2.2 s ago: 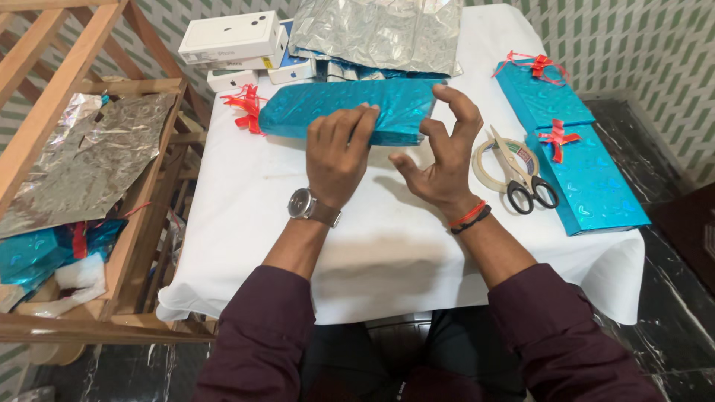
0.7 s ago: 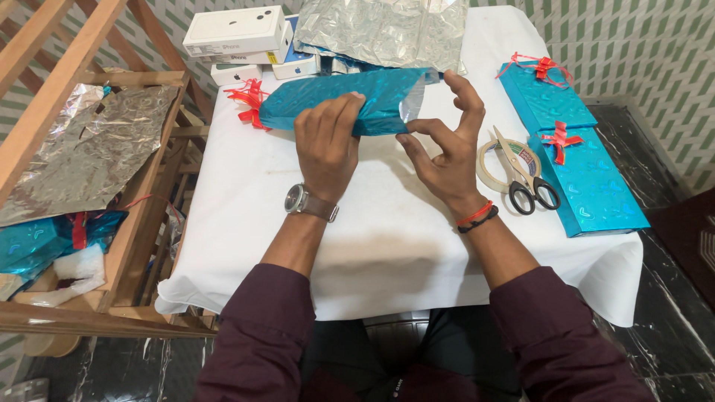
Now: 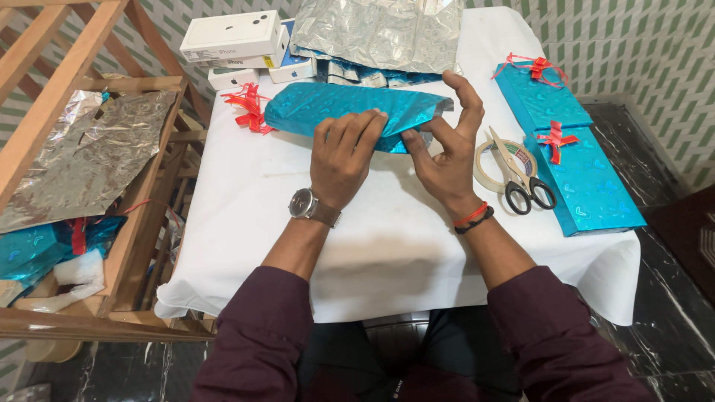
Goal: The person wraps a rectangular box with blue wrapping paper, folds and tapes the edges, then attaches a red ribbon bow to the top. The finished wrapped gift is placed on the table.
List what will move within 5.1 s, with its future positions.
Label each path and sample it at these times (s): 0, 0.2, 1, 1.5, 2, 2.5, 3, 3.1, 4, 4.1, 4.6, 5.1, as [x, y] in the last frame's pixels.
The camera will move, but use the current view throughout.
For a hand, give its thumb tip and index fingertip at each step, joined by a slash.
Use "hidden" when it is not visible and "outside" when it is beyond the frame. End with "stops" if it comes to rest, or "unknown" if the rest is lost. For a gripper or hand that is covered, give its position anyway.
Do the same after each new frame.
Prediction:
box in shiny blue wrapping paper: [355, 109] [356, 111] [358, 113] [368, 128] [396, 129] [385, 130] [392, 130] [396, 135] [394, 136] [393, 135] [386, 131] [387, 127]
left hand: [370, 132]/[382, 112] [371, 133]/[381, 112] [371, 133]/[382, 113] [381, 144]/[395, 138] [366, 140]/[364, 132] [368, 155]/[357, 135] [367, 156]/[374, 136] [374, 162]/[383, 143] [385, 159]/[388, 139] [386, 158]/[386, 137] [381, 147]/[379, 130] [381, 139]/[377, 127]
right hand: [401, 132]/[410, 134] [400, 131]/[411, 132] [404, 129]/[414, 129] [403, 129]/[417, 130] [423, 135]/[432, 100] [424, 140]/[420, 119] [427, 142]/[428, 124] [433, 146]/[432, 128] [413, 154]/[410, 140] [411, 148]/[407, 140] [413, 135]/[405, 135] [413, 125]/[405, 129]

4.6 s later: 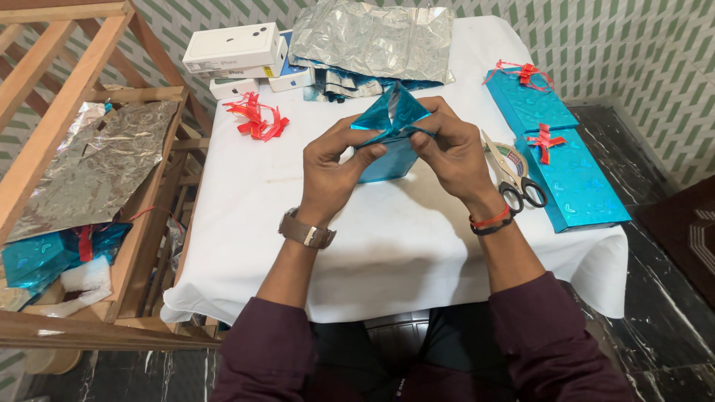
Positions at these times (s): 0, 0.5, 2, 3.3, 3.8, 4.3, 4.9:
box in shiny blue wrapping paper: [389, 136] [390, 133] [393, 107] [387, 116] [392, 116] [390, 119] [386, 120]
left hand: [385, 152]/[382, 135] [385, 144]/[380, 133] [388, 116]/[384, 95] [382, 114]/[384, 103] [366, 123]/[359, 98] [375, 122]/[370, 102] [367, 109]/[367, 106]
right hand: [414, 140]/[406, 140] [414, 131]/[407, 134] [421, 109]/[416, 107] [427, 99]/[423, 99] [433, 101]/[428, 101] [431, 104]/[425, 102] [423, 105]/[421, 103]

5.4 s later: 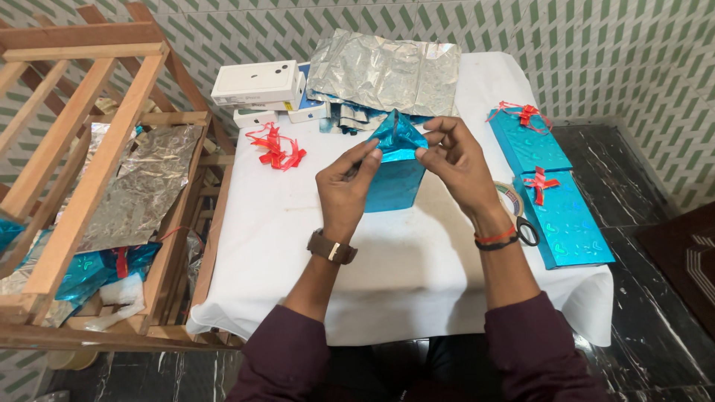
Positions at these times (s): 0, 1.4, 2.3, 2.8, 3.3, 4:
left hand: [378, 155]/[376, 140] [381, 153]/[388, 151] [386, 153]/[387, 141] [384, 153]/[390, 146] stops
right hand: [419, 153]/[426, 126] [412, 148]/[407, 146] stops

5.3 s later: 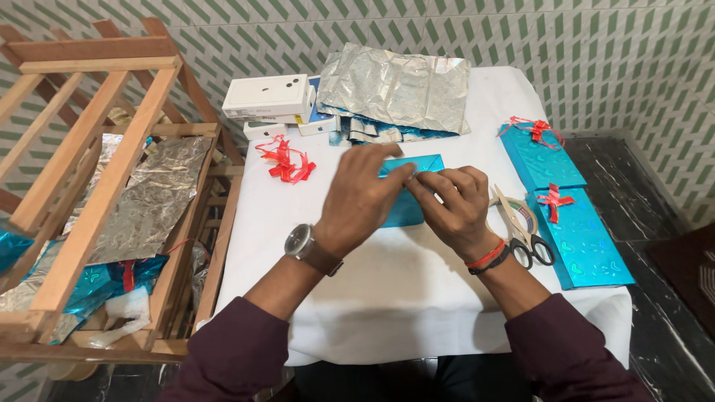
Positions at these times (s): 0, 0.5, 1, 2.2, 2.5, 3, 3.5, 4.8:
box in shiny blue wrapping paper: [407, 190] [410, 184] [417, 183] [416, 176] [413, 179] [413, 178] [412, 178] [420, 175]
black-handled scissors: [521, 233] [521, 233] [509, 215] [474, 224] [459, 221] [454, 226] [444, 234] [485, 212]
roll of clear tape: [513, 220] [513, 220] [513, 220] [475, 181] [463, 180] [459, 186] [449, 194] [425, 220]
left hand: [401, 182]/[410, 164] [391, 182]/[414, 158] [398, 188]/[415, 158] [422, 193]/[431, 160] [417, 190]/[424, 167] [416, 196]/[417, 171] [404, 190]/[416, 172] [423, 191]/[415, 178]
right hand: [419, 183]/[409, 177] [445, 191]/[445, 180] [500, 216]/[510, 203] [456, 217]/[468, 207] [442, 216]/[454, 205] [436, 220]/[449, 208] [428, 227]/[443, 218] [478, 221]/[476, 210]

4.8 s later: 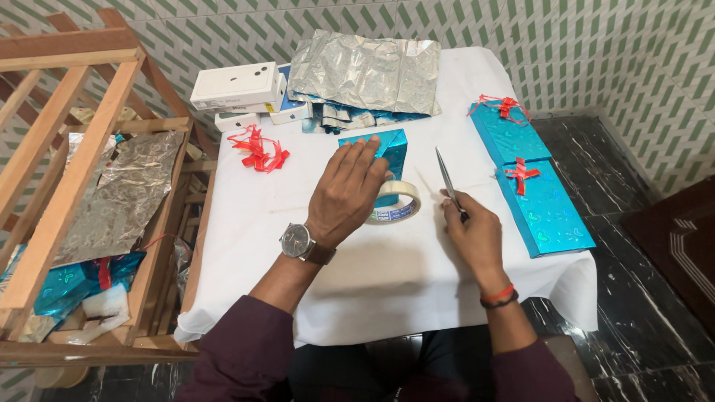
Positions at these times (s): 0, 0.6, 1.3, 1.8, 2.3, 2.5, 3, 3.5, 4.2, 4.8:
black-handled scissors: [452, 193] [468, 190] [456, 216] [420, 232] [422, 232] [450, 212] [457, 175] [466, 143] [448, 182] [455, 189]
roll of clear tape: [391, 202] [390, 204] [387, 199] [389, 203] [382, 205] [380, 203] [422, 206] [421, 169] stops
right hand: [448, 202]/[447, 193] [459, 203]/[457, 191] [482, 243]/[431, 230] [474, 238]/[401, 252] [458, 242]/[398, 243] [420, 227]/[424, 220] [440, 195]/[451, 187] [458, 164]/[474, 133] [437, 192]/[442, 171] [411, 179]/[409, 170]

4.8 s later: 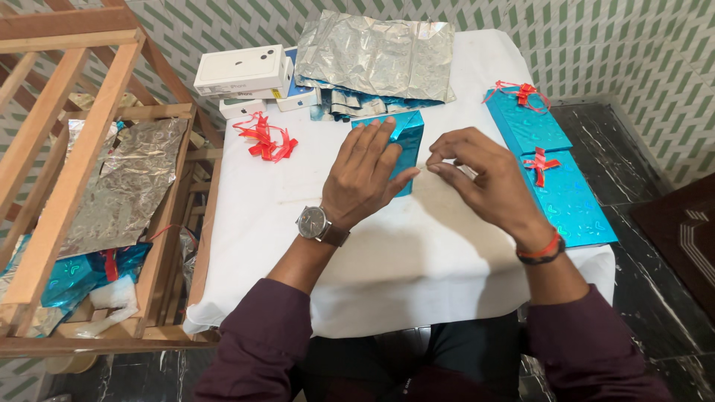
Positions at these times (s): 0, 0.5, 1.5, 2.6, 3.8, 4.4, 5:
box in shiny blue wrapping paper: [400, 145] [400, 157] [391, 159] [379, 160] [387, 162] [392, 142] [369, 174]
left hand: [415, 169]/[394, 146] [390, 151]/[398, 134] [386, 153]/[398, 121] [386, 152]/[398, 122] [393, 154]/[399, 125] [356, 178]/[322, 124] [373, 190]/[361, 126]
right hand: [437, 172]/[436, 162] [428, 113]/[429, 88] [427, 124]/[438, 106] [402, 152]/[397, 148] [412, 153]/[430, 125] [444, 137]/[449, 112] [386, 185]/[376, 155]

